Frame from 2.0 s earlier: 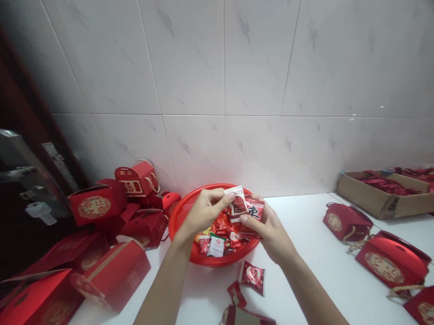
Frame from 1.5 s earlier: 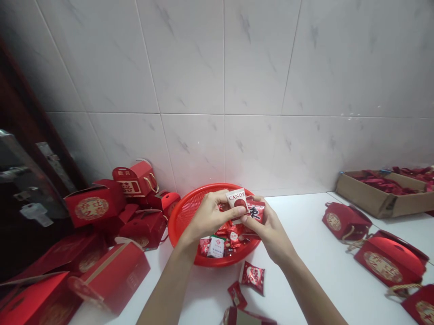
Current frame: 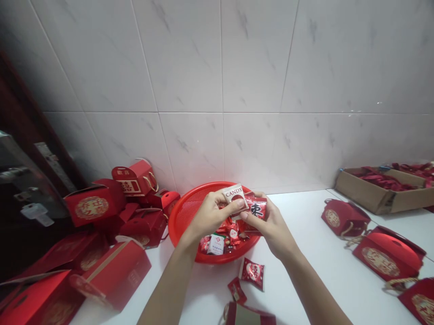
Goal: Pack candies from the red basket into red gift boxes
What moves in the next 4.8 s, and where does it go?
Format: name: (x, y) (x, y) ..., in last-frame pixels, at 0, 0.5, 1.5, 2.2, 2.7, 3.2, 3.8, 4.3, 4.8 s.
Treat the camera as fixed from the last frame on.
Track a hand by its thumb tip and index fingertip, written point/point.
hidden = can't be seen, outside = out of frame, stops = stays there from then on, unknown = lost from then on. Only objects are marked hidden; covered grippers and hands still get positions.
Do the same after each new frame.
white and red CANDY packet: (235, 197) (207, 195) (203, 228) (203, 228) (203, 228) hidden hidden hidden hidden
bunch of red wrapped candies: (256, 209) (253, 208) (248, 202) (251, 193) (249, 197) stops
left hand: (246, 200)/(238, 217) (217, 197)/(215, 196) (232, 198)/(232, 199) (220, 227)/(224, 216) (205, 207)/(208, 202) (209, 246)/(209, 235) (229, 230)/(234, 222) (209, 231)/(214, 230) (231, 218)/(237, 220)
right hand: (241, 210)/(246, 198) (240, 205)/(245, 197) (242, 196)/(239, 196) (244, 184)/(246, 186) (242, 189)/(244, 189) stops

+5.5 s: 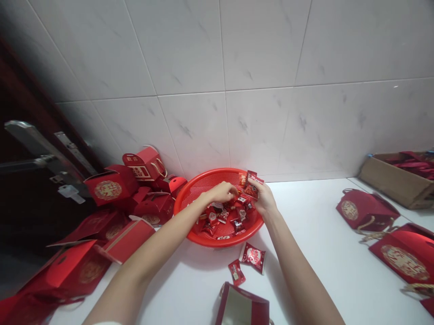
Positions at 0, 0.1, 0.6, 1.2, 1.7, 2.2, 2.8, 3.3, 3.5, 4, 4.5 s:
left hand: (231, 196)/(238, 198) (228, 192)/(236, 192) (233, 203)/(240, 198) (232, 202)/(231, 202) (232, 208)/(231, 209) (229, 207)/(231, 210) (230, 207)/(233, 208) (218, 220)/(222, 213) (217, 224)/(223, 214) (223, 210)/(223, 209) (225, 209)/(229, 200)

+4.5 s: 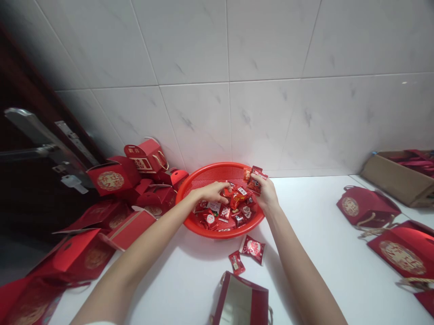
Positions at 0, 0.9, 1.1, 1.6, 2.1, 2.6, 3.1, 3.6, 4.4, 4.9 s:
left hand: (226, 203)/(230, 194) (219, 191)/(224, 194) (220, 190)/(224, 193) (226, 209)/(235, 214) (221, 197)/(234, 199) (226, 201)/(230, 202) (224, 200)/(226, 203) (212, 227)/(215, 212) (232, 205)/(226, 203) (224, 200)/(223, 199)

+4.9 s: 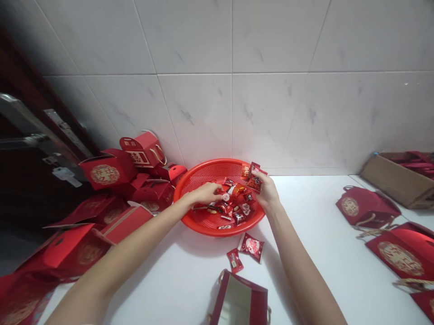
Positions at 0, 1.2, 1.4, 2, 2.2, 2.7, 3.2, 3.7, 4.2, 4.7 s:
bunch of red wrapped candies: (254, 175) (254, 176) (254, 176) (254, 177) (254, 176) (253, 177) (253, 176) (254, 176) (253, 176) (241, 180)
left hand: (223, 197)/(222, 196) (207, 181)/(215, 179) (205, 185)/(208, 186) (205, 194)/(213, 192) (208, 196)/(214, 196) (222, 191)/(231, 190) (225, 195)/(234, 188) (229, 181)/(232, 180) (232, 169)/(233, 172) (220, 173)/(223, 171)
right hand: (250, 171)/(250, 169) (250, 171)/(250, 168) (250, 171)/(250, 168) (249, 171)/(249, 169) (250, 172)/(250, 169) (249, 171)/(250, 169) (249, 171)/(249, 169) (249, 171)/(249, 169) (248, 172)/(246, 168) (236, 180)/(234, 175)

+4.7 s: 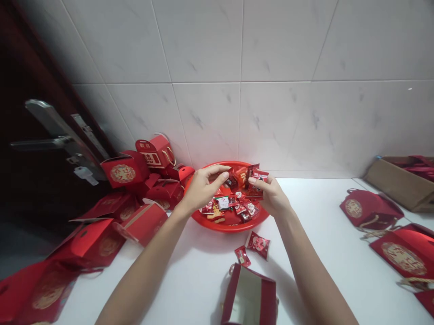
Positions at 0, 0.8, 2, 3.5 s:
bunch of red wrapped candies: (251, 179) (294, 245) (263, 320) (253, 305)
red gift box with rope handles: (250, 299) (250, 301) (249, 307) (249, 308)
left hand: (232, 173)/(233, 171) (247, 299)/(247, 308) outside/(244, 296) outside/(247, 261)
right hand: (247, 179)/(244, 175) (287, 258)/(282, 233) outside/(239, 305) (257, 311)/(249, 288)

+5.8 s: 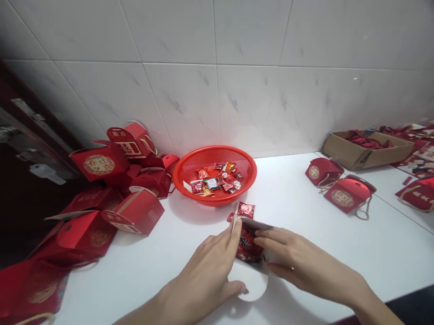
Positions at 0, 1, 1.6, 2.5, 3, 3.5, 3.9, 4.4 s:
red gift box with rope handles: (250, 255) (249, 238) (253, 238) (249, 231) stops
left hand: (242, 285)/(244, 222) (250, 268)/(250, 211) (252, 263)/(247, 200) (254, 259)/(250, 223) (248, 232)/(247, 221) (243, 226)/(244, 213) (244, 227)/(242, 221) (241, 221)/(241, 218)
right hand: (271, 260)/(258, 258) (269, 231)/(260, 203) (274, 223)/(262, 207) (249, 219)/(244, 208) (254, 216)/(260, 217) (258, 215)/(256, 218) (253, 217)/(253, 222) (251, 219)/(252, 221)

